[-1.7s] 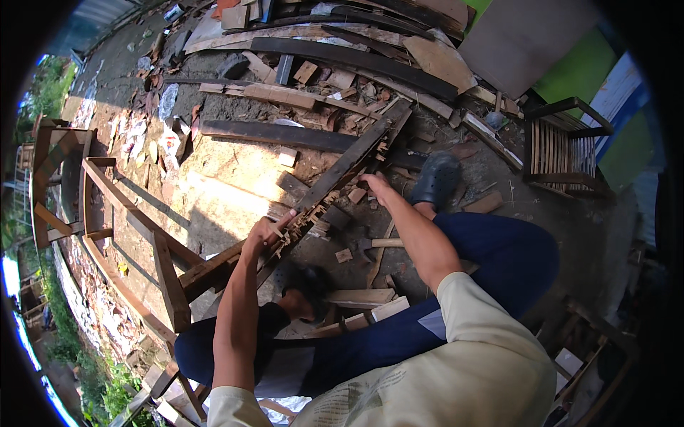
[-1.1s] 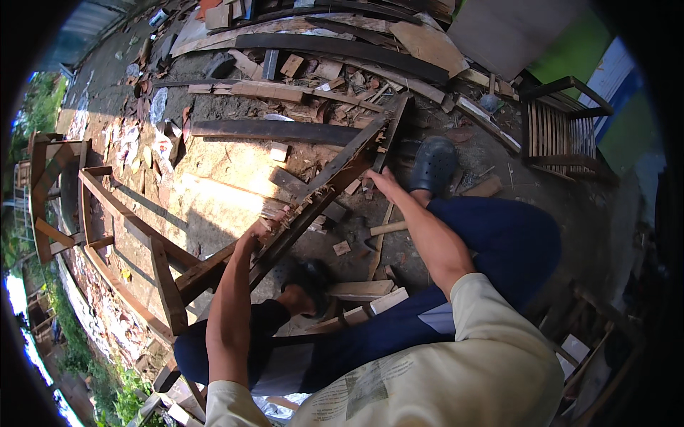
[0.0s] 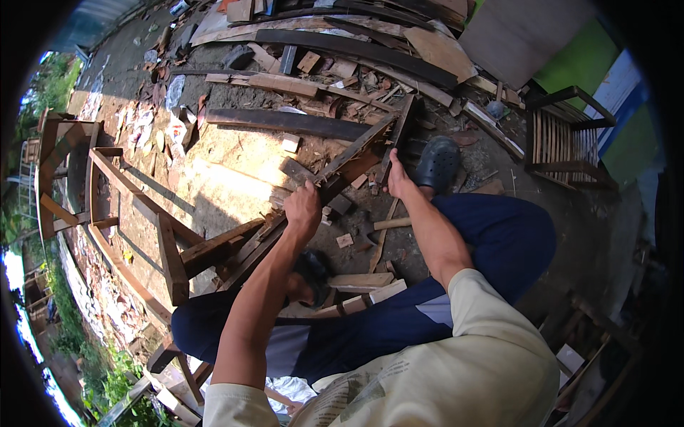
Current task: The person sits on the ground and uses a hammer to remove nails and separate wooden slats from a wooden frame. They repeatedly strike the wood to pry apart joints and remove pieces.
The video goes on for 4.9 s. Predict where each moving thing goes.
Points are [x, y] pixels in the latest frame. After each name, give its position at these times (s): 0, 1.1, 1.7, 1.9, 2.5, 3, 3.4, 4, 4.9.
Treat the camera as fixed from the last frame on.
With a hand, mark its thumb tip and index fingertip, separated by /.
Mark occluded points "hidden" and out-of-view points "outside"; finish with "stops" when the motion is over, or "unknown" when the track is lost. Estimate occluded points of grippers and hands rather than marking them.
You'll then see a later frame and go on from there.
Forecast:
long dark wooden frame beam with orange patch: [286, 222] [297, 216] [293, 211] [293, 214] [295, 215] [297, 216] [301, 212] stops
short dark wooden slat: [397, 140] [398, 132] [396, 135] [394, 134] [401, 131] [407, 130] [409, 126] [415, 123] [403, 126]
left hand: [312, 198]/[306, 191] [320, 194]/[313, 188] [326, 200]/[308, 180] [323, 189]/[296, 170] [325, 210]/[308, 177] [326, 204]/[308, 177] [326, 214]/[309, 177] [325, 216]/[312, 179] [318, 206]/[316, 181]
right hand: [393, 147]/[376, 161] [393, 136]/[385, 158] [387, 149]/[383, 159] [381, 149]/[398, 155] [380, 152]/[405, 155] [413, 168]/[430, 147] [427, 166]/[435, 141] [448, 142]/[445, 124] [399, 152]/[410, 170]

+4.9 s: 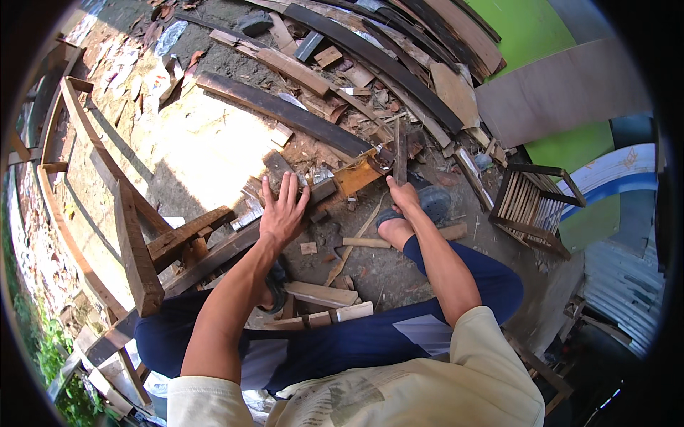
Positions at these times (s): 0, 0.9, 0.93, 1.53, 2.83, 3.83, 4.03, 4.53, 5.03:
short dark wooden slat: [401, 155] [415, 155] [416, 155] [399, 155] [401, 150] [400, 159] [398, 160] [402, 152] [403, 153]
right hand: [389, 178]/[393, 198] [426, 178]/[432, 177] [428, 176]/[433, 174] [383, 187]/[396, 187] [387, 181]/[392, 180] [393, 172]/[389, 177] [391, 172]/[390, 178] [391, 178]/[391, 185] [390, 176]/[393, 180]

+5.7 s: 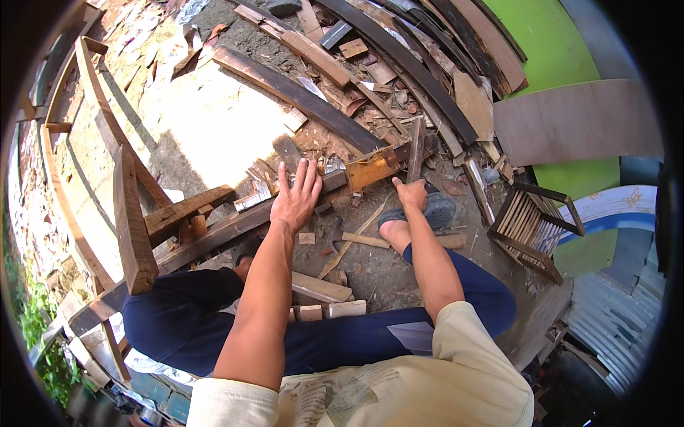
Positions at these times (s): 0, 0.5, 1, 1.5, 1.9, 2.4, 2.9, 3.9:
long dark wooden frame beam with orange patch: [292, 201] [292, 201] [292, 201] [292, 196] [294, 192] [288, 193] [288, 193] [305, 174]
short dark wooden slat: [416, 154] [418, 159] [418, 153] [484, 161] [445, 207] hidden hidden hidden
claw hammer with wooden handle: [359, 239] [359, 239] [359, 239] [359, 239] [359, 239] [359, 239] [358, 239] [426, 204]
left hand: [310, 195]/[315, 175] [310, 194]/[316, 175] [309, 195]/[314, 173] [308, 195]/[313, 173] [310, 192]/[316, 167] [307, 193]/[311, 167] [309, 199]/[310, 169] [361, 165]/[354, 140]
right hand: [400, 183]/[414, 187] [397, 187]/[401, 186] [411, 183]/[411, 188] [480, 189]/[482, 191] [455, 219]/[460, 217] [465, 113]/[470, 109] [367, 233]/[367, 224] [412, 212]/[413, 207]

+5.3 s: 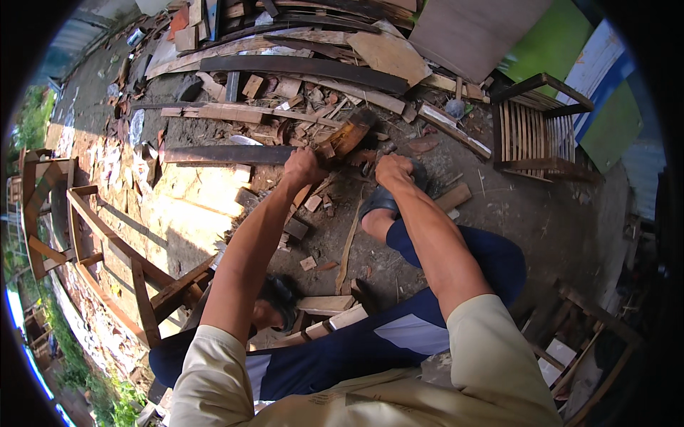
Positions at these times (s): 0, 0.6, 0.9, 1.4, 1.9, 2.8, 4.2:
long dark wooden frame beam with orange patch: [278, 213] [279, 215] [289, 206] [288, 198] [281, 203] [285, 208] [293, 201]
left hand: [325, 173]/[308, 155] [326, 149]/[309, 149] [345, 140]/[332, 136] [358, 150]/[340, 130] [337, 142]/[331, 139] [300, 120]/[285, 116] [352, 130]/[346, 120]

